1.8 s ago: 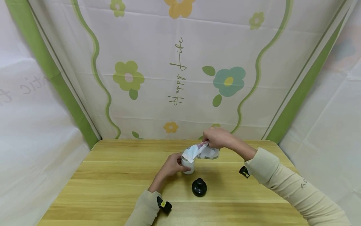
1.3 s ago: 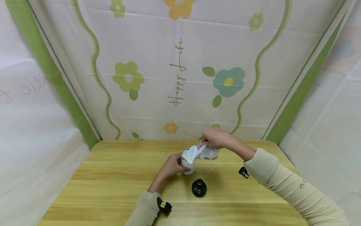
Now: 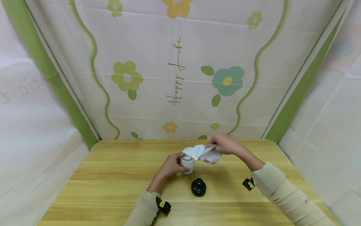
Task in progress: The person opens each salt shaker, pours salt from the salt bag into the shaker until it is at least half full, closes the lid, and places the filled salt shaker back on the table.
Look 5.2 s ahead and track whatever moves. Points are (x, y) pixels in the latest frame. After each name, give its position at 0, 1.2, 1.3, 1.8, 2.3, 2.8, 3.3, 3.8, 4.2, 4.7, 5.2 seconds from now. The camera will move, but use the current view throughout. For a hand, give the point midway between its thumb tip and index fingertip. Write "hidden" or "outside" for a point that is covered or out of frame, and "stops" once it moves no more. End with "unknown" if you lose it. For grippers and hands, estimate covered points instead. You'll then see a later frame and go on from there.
white plastic salt bag: (203, 153) (211, 156) (211, 156) (213, 155) (217, 151) (220, 153) (222, 157) (221, 160) (225, 163) stops
right hand: (209, 150) (222, 160) (219, 161) (218, 158) (222, 151) (224, 153) (227, 158) (226, 164) (231, 164) stops

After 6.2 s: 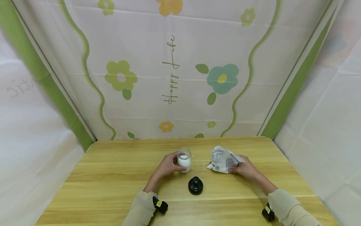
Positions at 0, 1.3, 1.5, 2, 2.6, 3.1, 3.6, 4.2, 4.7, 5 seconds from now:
right hand: (228, 166) (236, 156) (237, 156) (239, 153) (241, 151) (244, 151) (234, 159) (213, 172) (203, 180) (200, 182)

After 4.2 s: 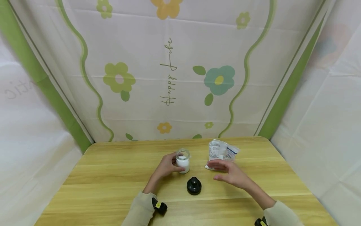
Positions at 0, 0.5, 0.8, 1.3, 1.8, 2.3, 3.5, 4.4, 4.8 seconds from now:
black salt shaker lid: (194, 186) (194, 186) (194, 186) (194, 186) (194, 186) (193, 185) (197, 175) (197, 160) (196, 158)
right hand: (211, 171) (201, 180) (199, 182) (195, 186) (194, 189) (193, 188) (195, 177) (195, 162) (194, 159)

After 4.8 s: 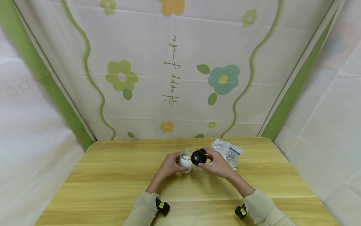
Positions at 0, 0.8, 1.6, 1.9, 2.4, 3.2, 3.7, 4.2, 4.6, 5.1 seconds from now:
black salt shaker lid: (199, 158) (195, 154) (191, 152) (189, 151) (187, 150) stops
right hand: (197, 159) (193, 156) (189, 153) (188, 153) (185, 152) stops

